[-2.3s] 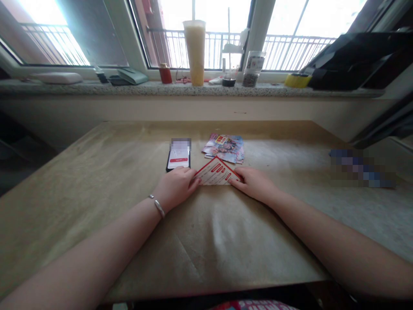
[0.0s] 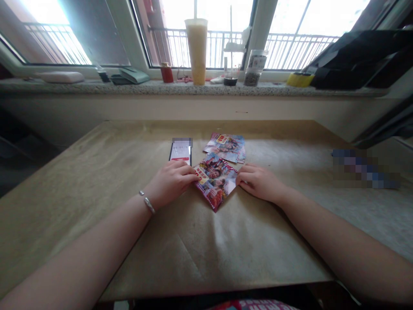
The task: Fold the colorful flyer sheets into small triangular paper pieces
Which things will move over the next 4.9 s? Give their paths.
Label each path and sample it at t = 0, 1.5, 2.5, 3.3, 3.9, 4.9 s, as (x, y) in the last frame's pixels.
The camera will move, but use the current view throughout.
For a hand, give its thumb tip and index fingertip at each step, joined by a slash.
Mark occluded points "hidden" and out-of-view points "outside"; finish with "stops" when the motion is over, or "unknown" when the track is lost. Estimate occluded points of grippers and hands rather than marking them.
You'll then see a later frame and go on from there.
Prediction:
left hand: (195, 181)/(200, 181) (204, 194)/(206, 192) (208, 198)/(210, 195) (204, 181)/(201, 185) (203, 181)/(199, 184) (205, 192)/(208, 187)
right hand: (240, 182)/(238, 187) (231, 186)/(227, 187) (226, 188)/(224, 191) (229, 184)/(222, 181) (228, 186)/(219, 186) (231, 185)/(221, 184)

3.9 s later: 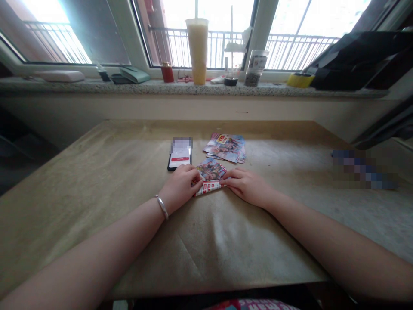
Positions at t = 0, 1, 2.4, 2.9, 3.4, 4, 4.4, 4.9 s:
left hand: (203, 181)/(199, 184) (205, 192)/(208, 187) (205, 190)/(205, 184) (205, 191)/(205, 184) (208, 193)/(210, 185) (213, 200)/(215, 185) stops
right hand: (227, 186)/(219, 186) (231, 185)/(221, 184) (227, 186)/(220, 182) (229, 187)/(221, 185) (229, 186)/(226, 187) (231, 186)/(227, 188) (237, 185)/(233, 187) (233, 187)/(226, 190)

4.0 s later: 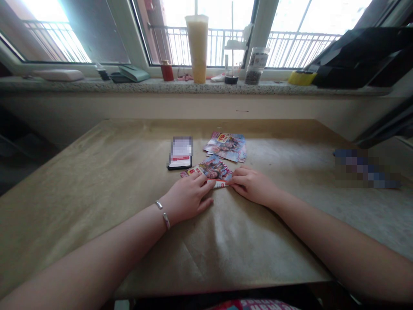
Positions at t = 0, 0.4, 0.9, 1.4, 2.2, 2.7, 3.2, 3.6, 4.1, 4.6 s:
right hand: (232, 185)/(228, 187) (238, 184)/(234, 186) (235, 187)/(227, 189) (237, 186)/(231, 190) (247, 184)/(240, 188) (250, 183)/(244, 187) (249, 182)/(243, 185) (236, 187)/(228, 189) (233, 189)/(223, 191) (234, 189)/(222, 189)

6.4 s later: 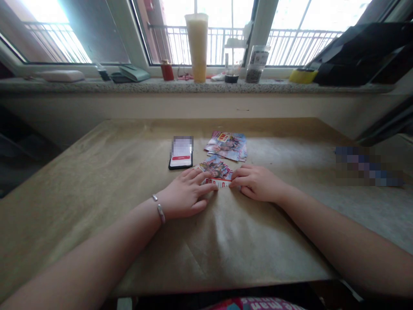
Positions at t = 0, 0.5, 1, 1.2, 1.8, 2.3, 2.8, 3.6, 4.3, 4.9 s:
colorful folded flyer sheet: (216, 171) (216, 172) (215, 172) (214, 172) (214, 173) (215, 172) (215, 173) (215, 174) (226, 181) (229, 179)
left hand: (206, 201)/(218, 189) (194, 198)/(213, 192) (189, 195)/(206, 196) (189, 194)/(204, 197) (182, 190)/(194, 199) (201, 197)/(215, 193) (203, 192)/(210, 194) (196, 193)/(196, 197) (207, 197)/(220, 191) (205, 188)/(216, 184)
right hand: (240, 186)/(230, 189) (241, 186)/(231, 189) (240, 186)/(231, 189) (240, 186)/(231, 189) (240, 186)/(231, 189) (233, 193)/(220, 191) (240, 187)/(230, 189) (252, 180)/(246, 187) (241, 171)/(237, 165) (240, 171)/(241, 160)

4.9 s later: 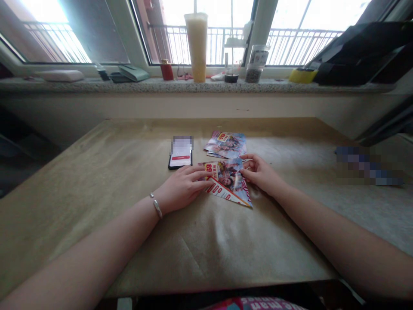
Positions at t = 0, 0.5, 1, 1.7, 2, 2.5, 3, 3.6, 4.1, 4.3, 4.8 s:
colorful folded flyer sheet: (228, 179) (227, 166) (223, 178) (220, 180) (225, 176) (229, 174) (234, 176) stops
left hand: (205, 188)/(215, 184) (207, 197)/(220, 184) (207, 201)/(220, 188) (205, 191)/(213, 184) (206, 196)/(214, 183) (206, 195)/(216, 186) (206, 203)/(218, 184) stops
right hand: (240, 171)/(241, 160) (239, 170)/(241, 150) (240, 174)/(231, 168) (238, 184)/(237, 186) (241, 191)/(235, 193) (233, 190)/(231, 190) (238, 180)/(242, 183) (236, 177)/(238, 180) (239, 177)/(241, 181) (240, 175)/(244, 181) (240, 176)/(244, 180)

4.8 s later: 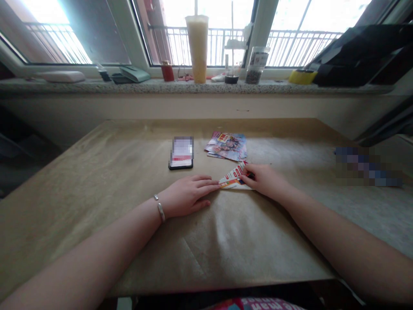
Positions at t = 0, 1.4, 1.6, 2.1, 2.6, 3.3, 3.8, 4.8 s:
left hand: (210, 202)/(223, 187) (212, 199)/(221, 189) (214, 199)/(224, 188) (214, 197)/(224, 190) (213, 197)/(224, 190) (211, 196)/(223, 190) (210, 194)/(217, 192) (208, 192)/(216, 192)
right hand: (240, 177)/(244, 180) (227, 182)/(230, 183) stops

